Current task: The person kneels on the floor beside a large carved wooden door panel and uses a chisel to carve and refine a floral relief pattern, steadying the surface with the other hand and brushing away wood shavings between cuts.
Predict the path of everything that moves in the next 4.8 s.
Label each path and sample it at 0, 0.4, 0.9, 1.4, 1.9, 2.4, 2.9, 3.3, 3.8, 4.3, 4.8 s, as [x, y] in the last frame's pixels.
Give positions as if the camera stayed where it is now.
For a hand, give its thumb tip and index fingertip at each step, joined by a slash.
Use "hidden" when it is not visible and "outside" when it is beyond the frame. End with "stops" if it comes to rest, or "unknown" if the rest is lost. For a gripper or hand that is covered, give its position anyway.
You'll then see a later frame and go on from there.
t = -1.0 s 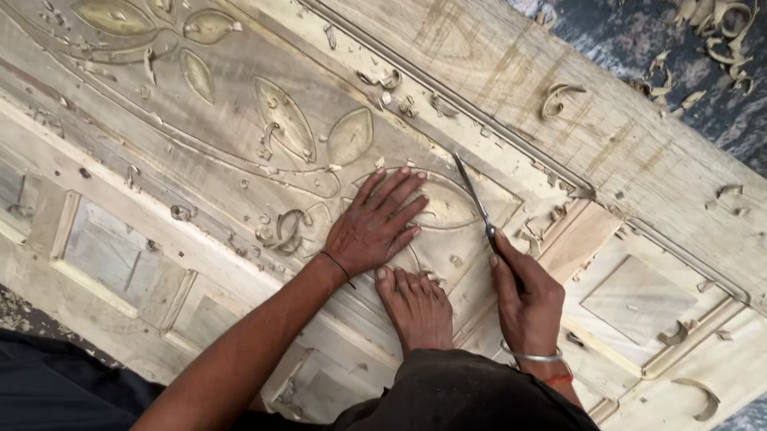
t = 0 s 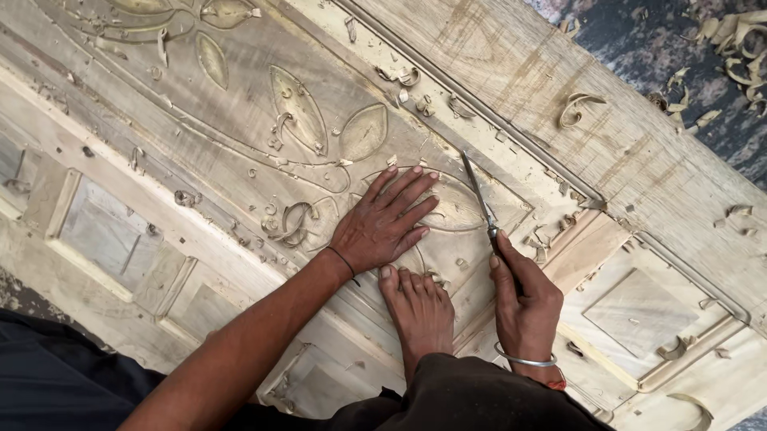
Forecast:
steel chisel with dark handle: [493, 227] [497, 235] [494, 229] [493, 228] [502, 245] [548, 253] [530, 268] [527, 268] [551, 226] [491, 206] [510, 238]
left hand: [426, 231]/[433, 200] [424, 229]/[433, 199] [424, 230]/[433, 200] [426, 229]/[434, 197] [426, 227]/[432, 198] [490, 184]/[493, 180] [494, 182]/[485, 173] [393, 141]/[390, 146] [375, 158]/[369, 136] [374, 159]/[369, 137] [447, 189]/[451, 188]
right hand: [498, 265]/[506, 239] [499, 265]/[506, 240] [498, 264]/[505, 239] [489, 249]/[496, 224] [504, 280]/[514, 255] [542, 288]/[555, 264] [534, 301]/[534, 276] [536, 304]/[538, 280] [573, 255]/[570, 236] [514, 234]/[512, 209] [513, 280]/[525, 242]

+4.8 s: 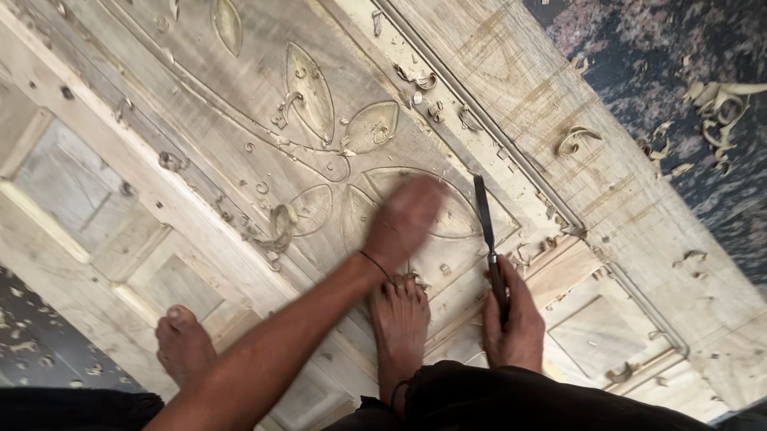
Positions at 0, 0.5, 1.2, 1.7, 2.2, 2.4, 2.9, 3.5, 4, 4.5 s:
steel chisel with dark handle: [491, 253] [486, 246] [487, 243] [490, 242] [488, 238] [489, 233] [491, 232] [492, 235] [479, 221] [479, 219]
left hand: [440, 197]/[444, 196] [490, 214]/[472, 208] [493, 220]/[474, 212] [494, 214]/[477, 207] [493, 208]/[477, 205] [492, 206]/[475, 205] [495, 201]/[474, 200] [494, 194]/[474, 195] [486, 191]/[470, 197] [480, 187]/[465, 197]
right hand: [488, 293]/[505, 259] [483, 283]/[497, 252] [482, 281]/[498, 253] [486, 274]/[498, 248] [487, 268]/[500, 244] [488, 268]/[500, 241] [487, 262]/[500, 234] [485, 262]/[499, 233] [478, 257]/[492, 228] [476, 257]/[489, 228]

